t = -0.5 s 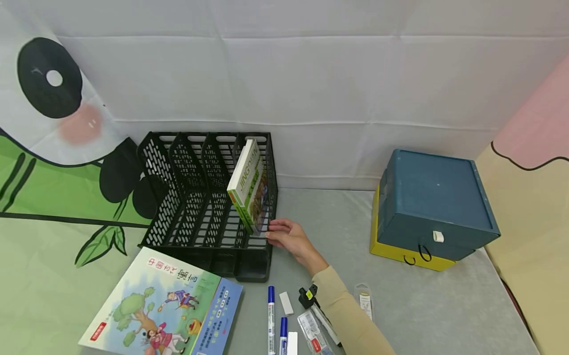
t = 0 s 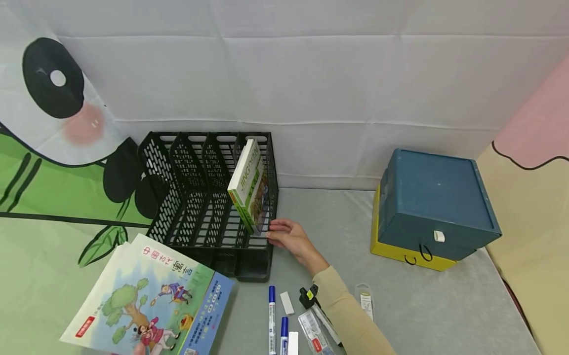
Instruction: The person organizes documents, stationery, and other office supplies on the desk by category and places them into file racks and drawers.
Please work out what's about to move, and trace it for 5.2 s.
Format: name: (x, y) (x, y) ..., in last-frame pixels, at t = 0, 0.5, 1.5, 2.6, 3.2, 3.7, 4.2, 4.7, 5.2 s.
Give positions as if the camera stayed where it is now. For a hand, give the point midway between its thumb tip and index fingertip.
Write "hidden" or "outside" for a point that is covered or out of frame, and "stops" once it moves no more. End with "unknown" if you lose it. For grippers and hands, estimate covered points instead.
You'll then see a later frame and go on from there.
picture book with tree illustration and blue band: hidden (146, 289) (195, 223) (230, 198) (240, 187) (249, 179) (253, 180) stops

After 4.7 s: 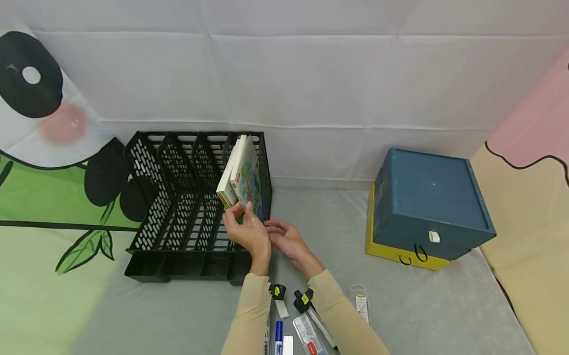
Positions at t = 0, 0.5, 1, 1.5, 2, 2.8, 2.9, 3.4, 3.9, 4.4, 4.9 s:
left hand: (240, 202) (240, 206) (236, 210) (236, 208) (246, 203) (285, 198) (290, 198) (319, 199) (346, 202) (370, 205) (392, 209)
right hand: (257, 228) (256, 229) (255, 229) (260, 232) (272, 232) (296, 238) (300, 239) (325, 243) (347, 247) (374, 251) (401, 248)

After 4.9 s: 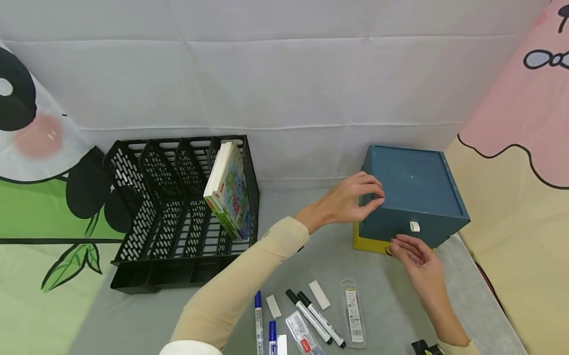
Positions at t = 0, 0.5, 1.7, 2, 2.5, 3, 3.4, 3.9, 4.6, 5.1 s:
blue drawer with white pull tab: (414, 225) (414, 224) (418, 229) (420, 235) (423, 244) (426, 252) stops
right hand: (385, 240) (400, 228) (411, 241) (414, 248) (417, 265) (421, 284) (418, 291) (432, 292) (478, 260) (472, 251)

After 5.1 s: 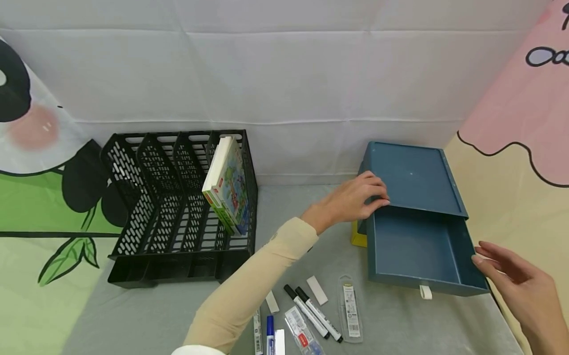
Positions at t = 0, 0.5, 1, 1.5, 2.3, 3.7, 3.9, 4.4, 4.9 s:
clear plastic case with barcode label: (350, 310) (350, 310) (350, 310) (350, 310) (351, 310) (345, 290) (344, 284) (350, 271) (364, 256)
left hand: (378, 205) (365, 203) (348, 220) (336, 246) (338, 290) (332, 274) (329, 268) (334, 254) (347, 240)

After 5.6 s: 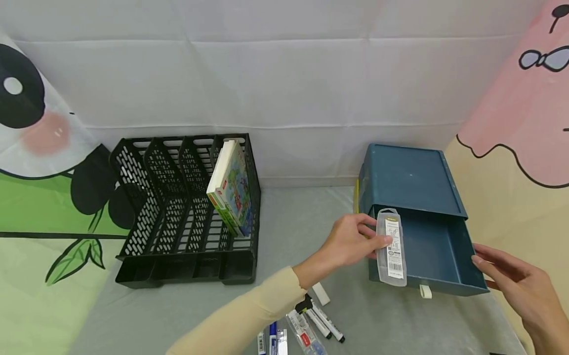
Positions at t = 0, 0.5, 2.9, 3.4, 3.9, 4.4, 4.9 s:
clear plastic case with barcode label: (391, 248) (412, 247) hidden (447, 257) stops
left hand: (376, 234) (394, 233) unknown

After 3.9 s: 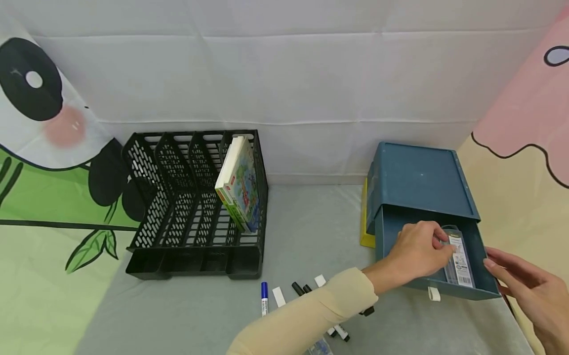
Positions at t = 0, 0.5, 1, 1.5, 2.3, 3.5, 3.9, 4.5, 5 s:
clear plastic case with red label: (320, 348) (320, 348) (320, 348) (320, 348) (320, 348) (311, 328) (313, 329) (320, 327) (319, 325)
left hand: (441, 245) (417, 242) (383, 245) (353, 248) (315, 267) (291, 315) (297, 315) (304, 315) (302, 311)

